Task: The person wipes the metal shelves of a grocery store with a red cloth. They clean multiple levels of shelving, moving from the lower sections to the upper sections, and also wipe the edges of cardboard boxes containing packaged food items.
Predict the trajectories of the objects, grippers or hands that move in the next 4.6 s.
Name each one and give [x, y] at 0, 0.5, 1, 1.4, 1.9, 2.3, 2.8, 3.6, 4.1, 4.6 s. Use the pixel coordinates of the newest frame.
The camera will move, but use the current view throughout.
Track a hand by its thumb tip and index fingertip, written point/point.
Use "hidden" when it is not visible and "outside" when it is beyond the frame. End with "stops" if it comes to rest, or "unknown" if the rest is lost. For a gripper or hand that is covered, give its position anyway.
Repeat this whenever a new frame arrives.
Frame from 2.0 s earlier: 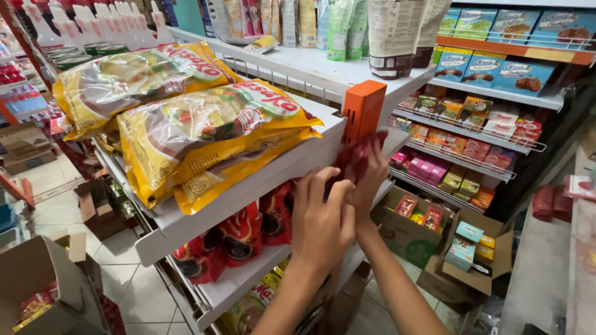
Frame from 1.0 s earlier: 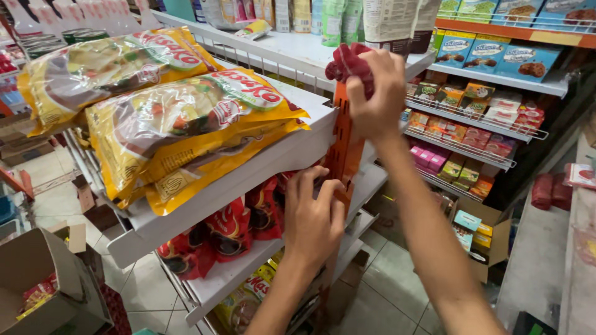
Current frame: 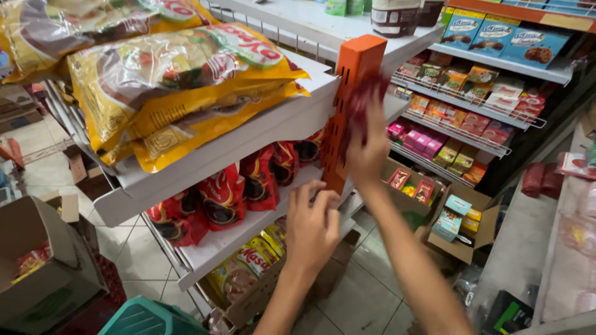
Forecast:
red cloth: [365, 104] [357, 125] [346, 188] [295, 214] [236, 269] [259, 278] [344, 152] [334, 183] [333, 230] [335, 230]
left hand: [331, 208]/[333, 197] [303, 239]/[305, 225] [272, 256]/[275, 245] [197, 285]/[186, 272] [183, 310]/[168, 287] [180, 311]/[167, 297] [268, 274]/[269, 261] [311, 252]/[312, 246] [315, 273]/[318, 262] [309, 279]/[311, 268]
right hand: [358, 120]/[371, 96] [356, 141]/[363, 118] [349, 192]/[357, 179] [299, 205]/[315, 191] [244, 256]/[270, 233] [263, 272]/[265, 247] [339, 161]/[357, 138] [340, 189]/[344, 172] [336, 229]/[336, 217] [338, 227]/[338, 214]

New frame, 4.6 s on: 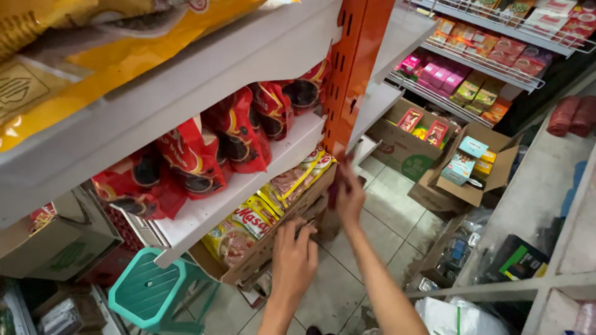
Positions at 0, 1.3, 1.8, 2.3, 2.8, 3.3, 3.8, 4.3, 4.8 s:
red cloth: [339, 184] [293, 235] [216, 298] [207, 309] [342, 183] [352, 151] [348, 158] [338, 186] [335, 202]
left hand: [310, 242]/[312, 230] [288, 266]/[288, 260] [254, 308]/[254, 304] outside [269, 302]/[271, 297] [298, 241]/[302, 223] [293, 230]/[298, 217] [295, 226]/[298, 227] [297, 225]/[298, 229]
right hand: [343, 181]/[343, 167] [302, 210]/[303, 201] [261, 294]/[267, 288] [219, 321]/[217, 306] [347, 182]/[357, 169] [356, 161]/[358, 146] [353, 159]/[354, 146] [342, 183]/[342, 169] [338, 193]/[339, 181]

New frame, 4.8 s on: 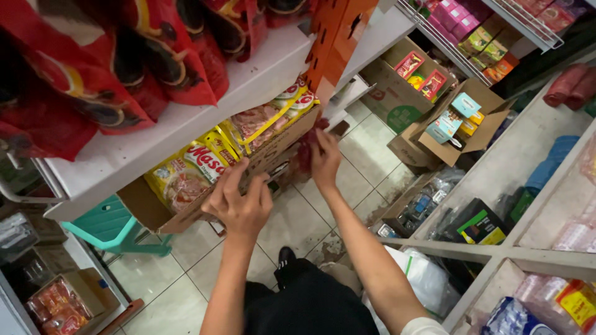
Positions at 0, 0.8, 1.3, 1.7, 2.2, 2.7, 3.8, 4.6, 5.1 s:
red cloth: [309, 149] [323, 125] [317, 130] [320, 131] [286, 168] [268, 186] [298, 170] [250, 244] outside
left hand: [259, 175]/[261, 181] [259, 177]/[261, 181] [258, 174]/[259, 180] [259, 176]/[260, 184] [254, 177]/[258, 181] [241, 230]/[245, 230] [204, 242]/[194, 221] [210, 247]/[194, 243] [116, 331]/[83, 325]
right hand: [315, 140]/[318, 126] [327, 118]/[327, 102] [323, 127]/[324, 116] [325, 127]/[326, 118] [298, 158]/[289, 148] [276, 175]/[277, 158] [307, 162]/[310, 150] [251, 227]/[245, 228] outside/[87, 326]

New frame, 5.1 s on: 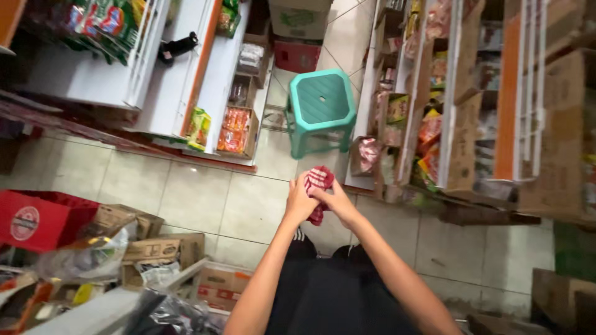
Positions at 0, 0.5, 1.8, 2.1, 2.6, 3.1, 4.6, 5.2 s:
red cloth: [319, 189] [290, 147] outside outside stops
large cardboard box of red noodle packets: [300, 17] [300, 17] [300, 17] [300, 17] [300, 17] outside outside outside
left hand: [322, 199]/[309, 174] [284, 147]/[283, 136] outside outside outside outside outside outside
right hand: [317, 192]/[319, 179] [295, 142]/[297, 135] outside outside outside outside outside outside

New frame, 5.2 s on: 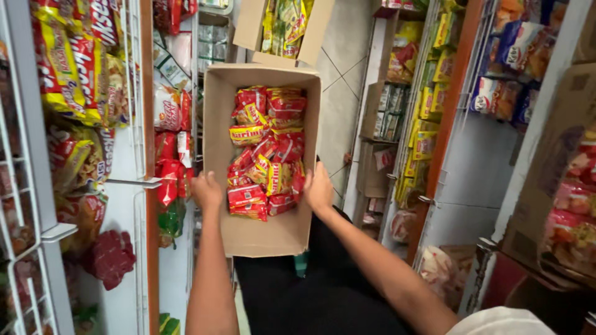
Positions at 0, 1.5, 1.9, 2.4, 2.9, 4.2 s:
large cardboard box of red noodle packets: [261, 158] [262, 107] [260, 112] [252, 117] [252, 124] [266, 146]
small cardboard box of yellow-green sachets: [284, 28] [301, 23] [324, 45] [348, 61] [354, 100] [354, 114]
left hand: [211, 172]/[208, 176] [276, 63]/[279, 61] [276, 65]/[280, 64] [274, 66]/[278, 65] [277, 61]/[279, 66] [199, 134]/[199, 140]
right hand: [309, 171]/[316, 170] [326, 53]/[327, 48] [352, 68]/[355, 60] [373, 89]/[374, 85] [369, 132]/[372, 127] [316, 148]/[322, 155]

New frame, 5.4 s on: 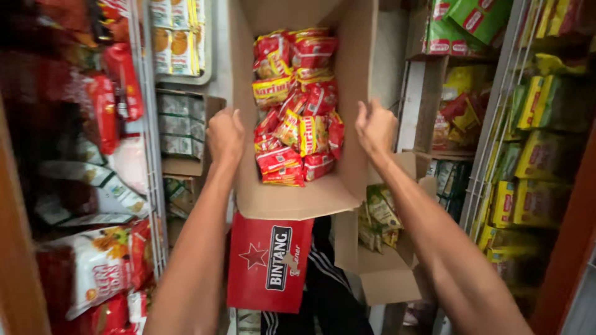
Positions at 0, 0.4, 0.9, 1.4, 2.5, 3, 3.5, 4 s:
large cardboard box of red noodle packets: [298, 107] [287, 122] [290, 139] stops
small cardboard box of yellow-green sachets: [386, 228] [386, 228] [379, 221] [384, 221] outside outside outside outside
left hand: [236, 110]/[233, 116] [238, 117]/[227, 108] [355, 235]/[342, 225] [355, 236]/[351, 234] outside outside outside outside
right hand: [361, 103]/[367, 112] [364, 125]/[370, 118] [407, 236]/[418, 231] [415, 237]/[417, 235] outside outside outside outside

